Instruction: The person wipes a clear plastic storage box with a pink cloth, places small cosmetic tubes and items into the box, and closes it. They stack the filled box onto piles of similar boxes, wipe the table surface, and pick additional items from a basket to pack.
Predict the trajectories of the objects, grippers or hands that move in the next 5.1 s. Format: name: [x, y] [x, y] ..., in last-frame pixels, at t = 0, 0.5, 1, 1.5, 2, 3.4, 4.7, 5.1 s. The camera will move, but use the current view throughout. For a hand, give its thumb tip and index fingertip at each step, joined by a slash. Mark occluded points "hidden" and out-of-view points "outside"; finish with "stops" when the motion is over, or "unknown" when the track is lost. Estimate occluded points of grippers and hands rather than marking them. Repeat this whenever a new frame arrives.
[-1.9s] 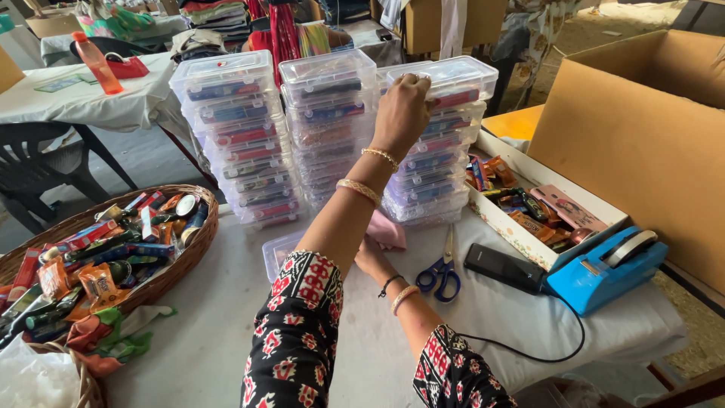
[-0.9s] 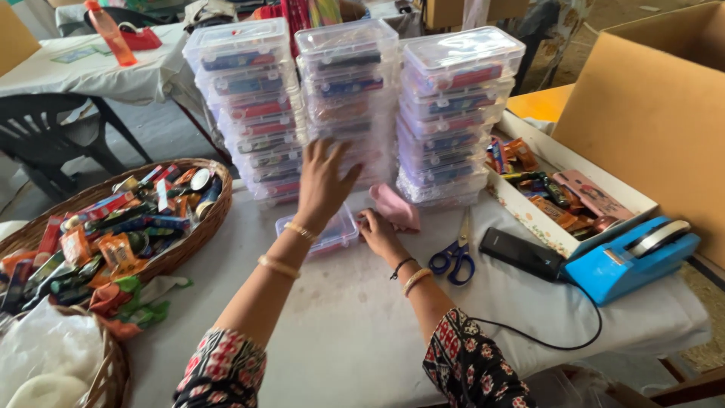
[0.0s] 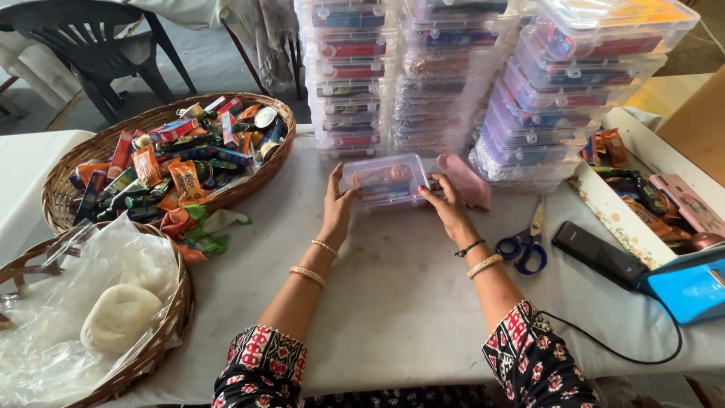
clear plastic storage box: [384, 184] [388, 176] [395, 179] [430, 159] [474, 165] [449, 167] stops
pink cloth: [467, 181] [467, 181] [461, 165] [399, 231] [399, 237] [423, 210] [444, 201] [397, 203]
small orange packet: hidden hidden hidden hidden hidden [177, 178] [423, 209] [382, 183]
left hand: [360, 191]/[342, 163] [359, 180]/[349, 165] [361, 183]/[352, 167] [373, 170]/[362, 155] [423, 170]/[407, 160] [194, 174]/[188, 167] [417, 222]/[418, 215] [393, 198]/[386, 186]
right hand: [421, 188]/[423, 179] [419, 189]/[422, 171] [447, 176]/[451, 161] [400, 236]/[397, 239] [411, 244]/[404, 245] [417, 221]/[416, 205] [453, 172]/[447, 187] [396, 204]/[389, 188]

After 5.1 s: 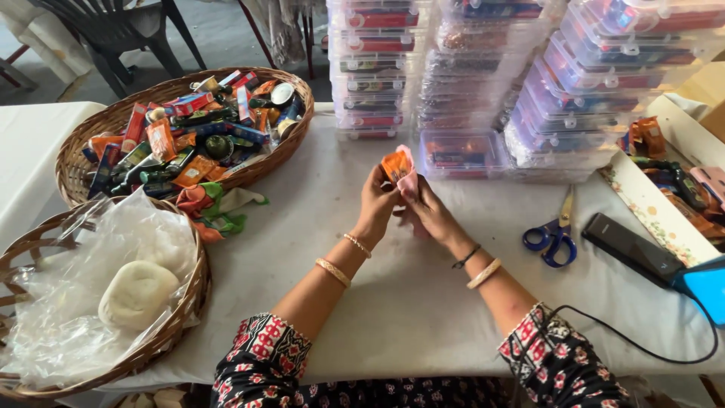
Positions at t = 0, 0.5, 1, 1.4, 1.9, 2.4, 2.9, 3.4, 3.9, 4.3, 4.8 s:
pink cloth: [410, 187] [433, 171] [431, 199] [431, 198] [447, 189] [436, 191] [443, 208] [455, 191] [439, 199] [440, 200] [432, 160]
small orange packet: [397, 165] [392, 180] stops
round dark green jar: [217, 147] [217, 147] [217, 147] [245, 129] [278, 107] [431, 171] [419, 159] [419, 188] stops
small blue and red carton: hidden hidden hidden hidden hidden hidden hidden hidden hidden [258, 124] [439, 160]
left hand: [406, 182]/[400, 169] [404, 181]/[391, 166] [304, 146]/[295, 136] [245, 140]/[228, 123] [296, 114]/[279, 102] [444, 187]/[439, 138] [432, 170]/[418, 136] [403, 161]/[402, 152] [294, 130]/[274, 119] [280, 131]/[267, 130] [416, 158]/[418, 146]
right hand: [410, 188]/[403, 172] [441, 184]/[442, 173] [442, 214]/[439, 192] [457, 209]/[440, 195] [444, 185]/[452, 181] [446, 160]/[432, 159] [445, 170]/[440, 187] [447, 175]/[458, 169] [441, 214]/[438, 190] [451, 213]/[446, 204] [441, 168]/[443, 152]

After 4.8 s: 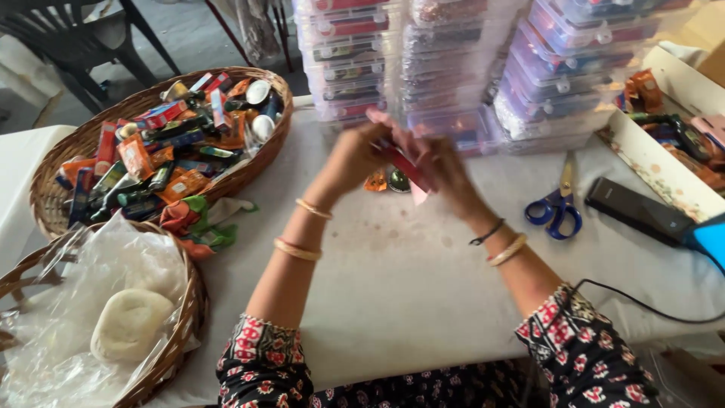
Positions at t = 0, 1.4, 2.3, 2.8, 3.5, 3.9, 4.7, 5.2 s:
pink cloth: [410, 153] [429, 174] [425, 180] [411, 147] [454, 155] [424, 159] [445, 169] [460, 173]
small blue and red carton: [399, 161] [360, 169] stops
small dark green bottle: hidden hidden [181, 137] [393, 168] [382, 132] [397, 157] [389, 161] [384, 164]
left hand: [394, 152]/[394, 141] [345, 163]/[337, 151] [216, 144]/[204, 133] [382, 144]/[384, 134] [366, 138]/[363, 131] [391, 163]/[386, 158] [396, 145]/[392, 135] [184, 243]/[168, 242]
right hand: [420, 160]/[420, 143] [438, 176]/[447, 175] [437, 186]/[450, 180] [418, 167]/[422, 160] [451, 143]/[447, 142] [428, 167]/[438, 152] [439, 160]/[455, 164] [434, 160]/[448, 161]

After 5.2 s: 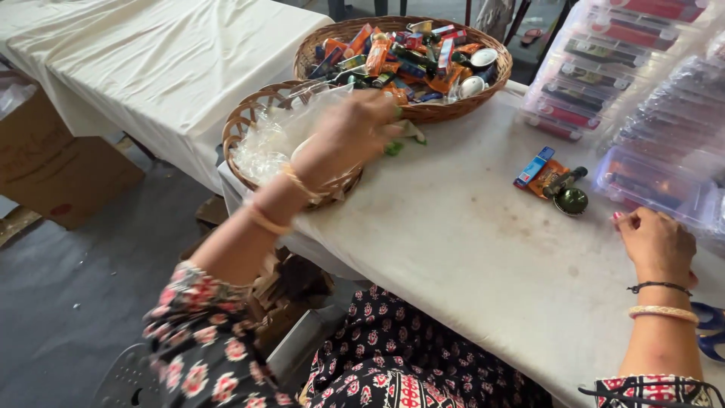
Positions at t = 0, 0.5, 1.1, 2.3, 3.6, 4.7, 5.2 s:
pink cloth: [648, 245] [675, 264] stops
small clear plastic bag: hidden hidden [306, 157] [257, 142] [570, 189] [590, 191] [603, 195]
left hand: [397, 132]/[387, 124] [294, 171]/[291, 147] [274, 173]/[288, 158] [227, 150]/[234, 139] [558, 161]/[549, 167] [569, 192]/[573, 175] [565, 196]/[573, 186]
right hand: [617, 215]/[630, 227] [627, 180]/[623, 181] [342, 137]/[343, 126] [315, 174]/[322, 129] [609, 189]/[604, 191] [651, 181]/[672, 173] [655, 182]/[650, 191]

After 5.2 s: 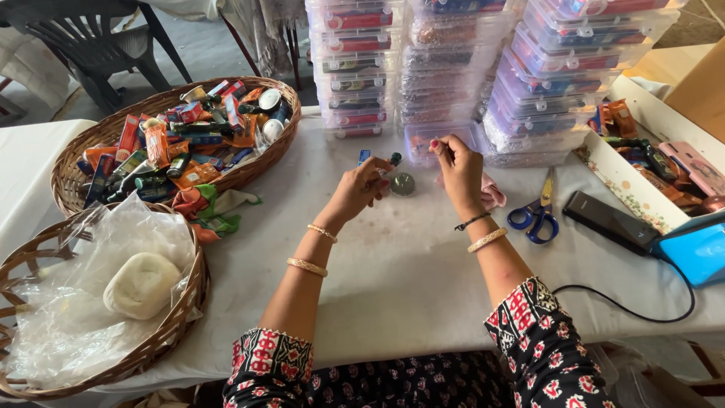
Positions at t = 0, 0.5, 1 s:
small clear plastic bag: [410, 168] [383, 162] [345, 160]
left hand: [387, 183]/[388, 171] [350, 160]/[353, 160] [307, 148]/[312, 162]
right hand: [432, 141]/[435, 148] [432, 144]/[425, 147] [401, 179]/[415, 180]

